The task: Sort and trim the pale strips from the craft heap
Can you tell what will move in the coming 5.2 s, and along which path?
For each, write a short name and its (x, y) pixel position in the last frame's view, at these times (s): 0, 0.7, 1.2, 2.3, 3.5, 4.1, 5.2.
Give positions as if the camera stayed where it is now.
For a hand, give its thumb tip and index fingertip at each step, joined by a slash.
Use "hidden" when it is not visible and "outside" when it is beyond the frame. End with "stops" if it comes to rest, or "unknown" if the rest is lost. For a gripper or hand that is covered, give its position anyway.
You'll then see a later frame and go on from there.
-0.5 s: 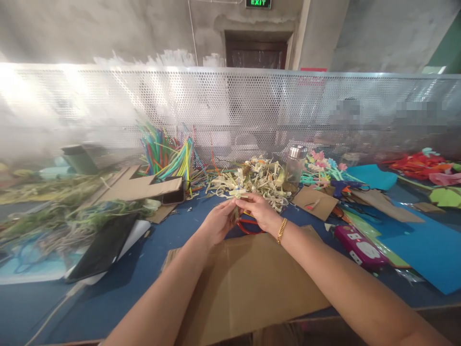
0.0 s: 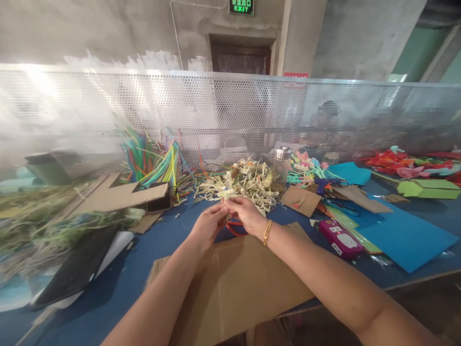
small pale strip piece: (228, 199) (232, 198) (217, 213) (221, 209) (221, 209) (221, 208) (189, 190)
left hand: (232, 207)/(232, 207) (234, 208)/(230, 202) (218, 199)/(213, 203) (225, 202)/(223, 202) (219, 198)/(218, 196) (218, 200)/(214, 200) (201, 193)/(198, 195)
right hand: (224, 202)/(225, 204) (234, 193)/(235, 192) (217, 220)/(223, 223) (223, 212)/(226, 216) (226, 211)/(231, 215) (226, 211)/(230, 216) (217, 231)/(222, 232)

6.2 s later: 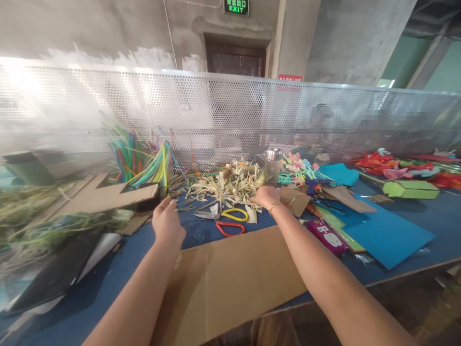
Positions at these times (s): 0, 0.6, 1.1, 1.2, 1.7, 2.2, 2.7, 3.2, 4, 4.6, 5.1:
small tangle of pale strips: hidden (225, 191) (215, 204) (216, 203) (211, 209) (213, 209) (228, 191) (251, 187) (221, 195) (255, 180) (275, 178)
left hand: (178, 200)/(173, 199) (212, 202)/(204, 191) (211, 200)/(209, 203) (210, 200)/(208, 202) (209, 199)/(204, 202) (214, 202)/(207, 203) (192, 195)/(187, 203) (205, 198)/(205, 201) (221, 205)/(220, 200) (213, 206)/(208, 200) (186, 196)/(180, 201)
right hand: (252, 199)/(259, 200) (231, 193)/(234, 190) (224, 208)/(222, 200) (225, 207)/(225, 197) (216, 210)/(217, 213) (207, 219)/(208, 217) (247, 185)/(246, 185) (259, 179)/(260, 180) (224, 195)/(227, 194) (253, 176)/(253, 177) (279, 172)/(278, 175)

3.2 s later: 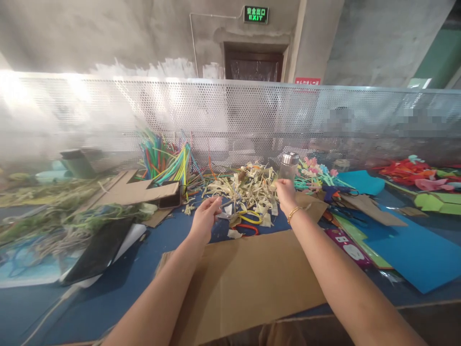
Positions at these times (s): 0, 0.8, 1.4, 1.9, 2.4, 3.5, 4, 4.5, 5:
small tangle of pale strips: (265, 190) (237, 196) (271, 183) (290, 182) hidden hidden hidden hidden hidden
left hand: (222, 198)/(221, 200) (237, 205)/(235, 201) (228, 206)/(224, 200) (205, 195)/(199, 199) (231, 206)/(225, 197) (217, 202)/(222, 194) (228, 210)/(239, 200) (230, 210)/(241, 203) (231, 212)/(244, 206)
right hand: (274, 182)/(275, 183) (240, 196)/(242, 196) (269, 179)/(268, 180) (294, 176)/(294, 179) (235, 204)/(238, 190) (247, 196)/(244, 193) unknown

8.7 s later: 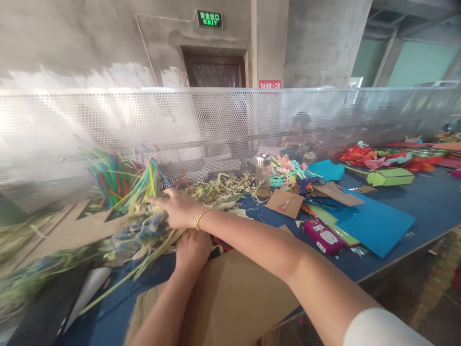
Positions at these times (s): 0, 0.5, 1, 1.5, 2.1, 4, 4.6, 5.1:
heap of pale strips: (150, 226) (164, 229) (160, 234) (163, 237) (166, 226) (165, 239) stops
long green leaf with pale base: hidden hidden hidden hidden (174, 173) (234, 193) (210, 200) (206, 203)
left hand: (201, 233)/(200, 229) (192, 226)/(195, 213) (209, 231)/(202, 229) (203, 238)/(208, 237) (200, 236)/(205, 236) (182, 211)/(181, 208) (223, 210)/(216, 216) (220, 213)/(215, 215)
right hand: (169, 215)/(154, 205) (242, 206)/(242, 206) (247, 196)/(243, 198) (188, 207)/(190, 208) (178, 187)/(176, 186) (230, 214)/(229, 212) (225, 213)/(226, 215) (220, 218)/(222, 216)

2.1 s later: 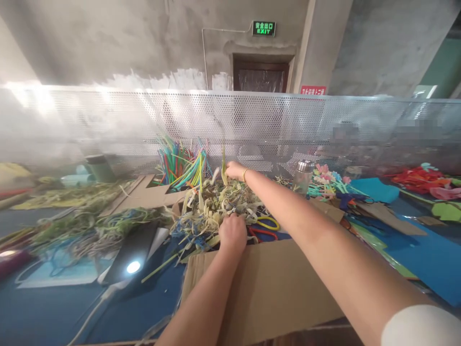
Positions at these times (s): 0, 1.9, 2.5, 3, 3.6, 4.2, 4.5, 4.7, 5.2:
long green leaf with pale base: (223, 163) (273, 191) (254, 192) (249, 195) (256, 193) (272, 195) (277, 203) (266, 202) (276, 182)
left hand: (239, 222)/(242, 224) (230, 197)/(228, 195) (266, 204)/(257, 208) (262, 206)/(255, 207) (262, 207)/(258, 210) (261, 210)/(260, 216) (267, 212)/(263, 220) (249, 207)/(248, 213) (265, 207)/(263, 215)
right hand: (224, 176)/(223, 175) (266, 210)/(266, 208) (264, 207)/(265, 209) (259, 211)/(261, 210) (261, 210)/(261, 208) (265, 207)/(262, 209) (293, 188)/(287, 190) (310, 186)/(307, 185) (266, 199)/(264, 205)

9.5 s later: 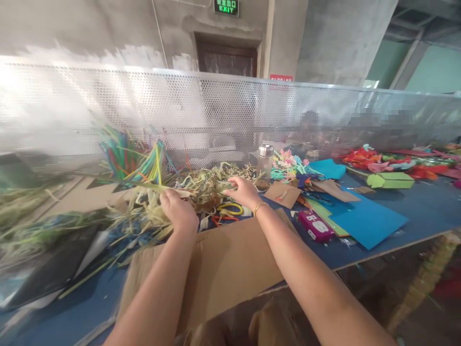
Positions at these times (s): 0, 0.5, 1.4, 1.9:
heap of pale strips: (166, 202) (170, 197) (213, 182) (206, 186)
long green leaf with pale base: (155, 187) (113, 187) (117, 183) (121, 181)
left hand: (170, 189)/(176, 193) (151, 191)/(157, 194) (154, 187)/(157, 192) (159, 184)/(162, 192)
right hand: (225, 191)/(228, 183) (190, 186)/(190, 180) (225, 156)/(228, 152) (214, 172)/(210, 170)

